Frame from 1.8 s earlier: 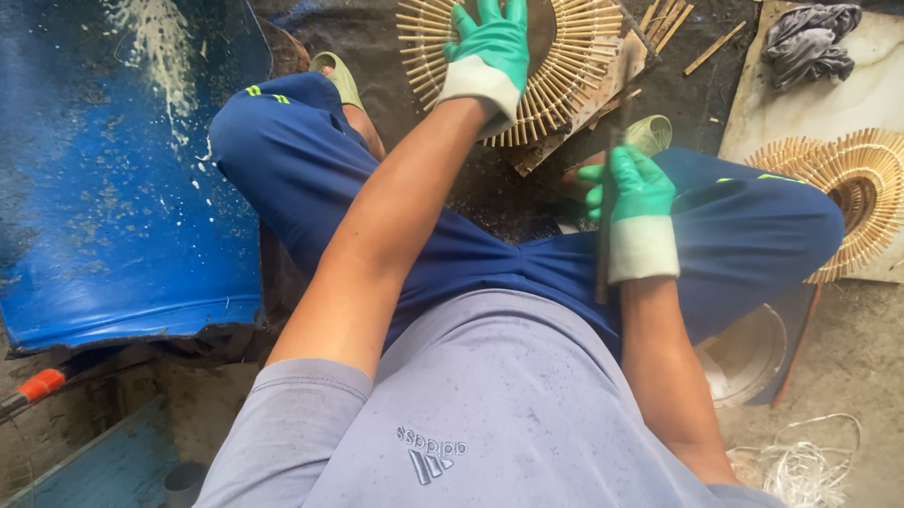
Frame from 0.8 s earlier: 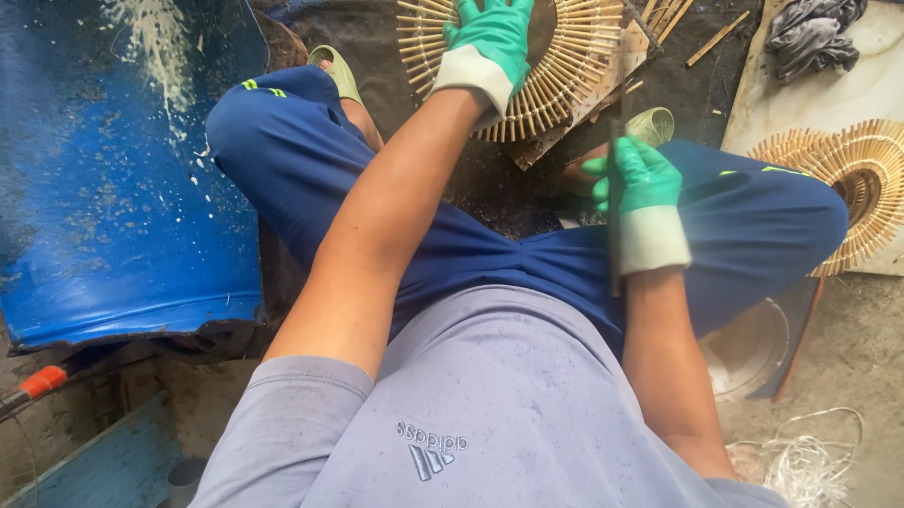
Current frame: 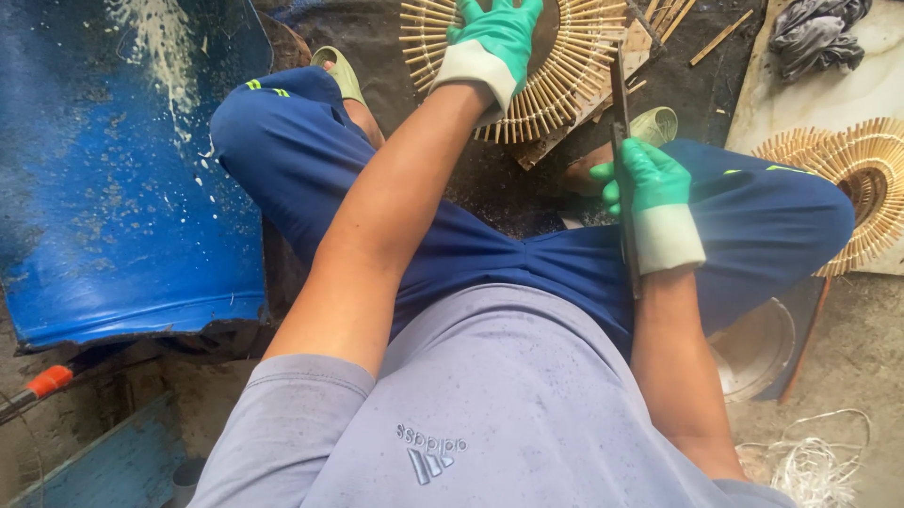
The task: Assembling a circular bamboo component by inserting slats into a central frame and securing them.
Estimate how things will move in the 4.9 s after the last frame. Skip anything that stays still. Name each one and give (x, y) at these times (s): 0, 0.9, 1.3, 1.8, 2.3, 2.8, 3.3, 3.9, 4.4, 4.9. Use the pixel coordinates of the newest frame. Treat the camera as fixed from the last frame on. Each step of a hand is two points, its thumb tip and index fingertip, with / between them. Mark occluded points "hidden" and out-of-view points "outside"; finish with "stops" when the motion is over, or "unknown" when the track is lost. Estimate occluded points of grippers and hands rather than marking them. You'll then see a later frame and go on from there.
left hand: (506, 59)/outside (523, 35)/(542, 17) (502, 68)/(538, 31) unknown
right hand: (634, 142)/(622, 136) (637, 140)/(627, 135) (641, 140)/(631, 135) (638, 141)/(628, 132) (631, 147)/(620, 142) (620, 152)/(602, 157) (632, 147)/(620, 140) (627, 147)/(621, 136) stops

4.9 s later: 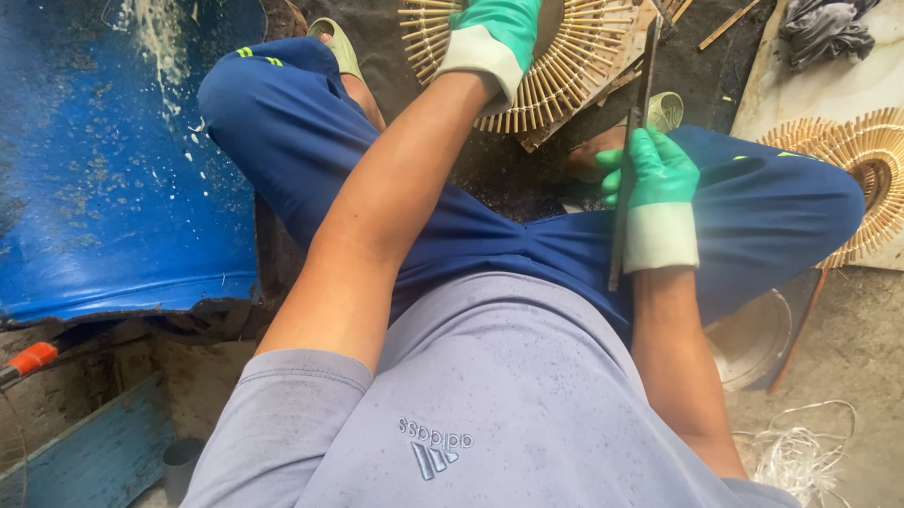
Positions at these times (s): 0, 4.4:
left hand: (520, 22)/(527, 4) (515, 8)/(512, 25)
right hand: (638, 132)/(630, 123) (618, 141)/(612, 130)

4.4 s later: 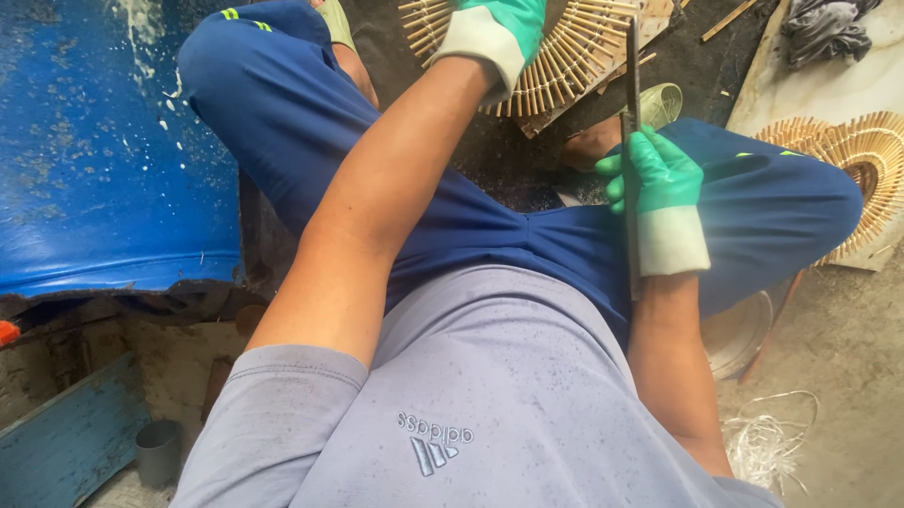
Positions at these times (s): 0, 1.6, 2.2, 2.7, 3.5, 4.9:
circular bamboo slat ring: (518, 17) hidden (546, 10) (550, 4) (544, 6) outside
long dark metal tool: (631, 158) (631, 160) (637, 160) (623, 167) (623, 163) (781, 0)
right hand: (633, 138)/(627, 126) (639, 133)/(617, 140) (648, 138)/(641, 127) (639, 140)/(630, 129) (633, 137)/(625, 126) (802, 22)/(815, 19)

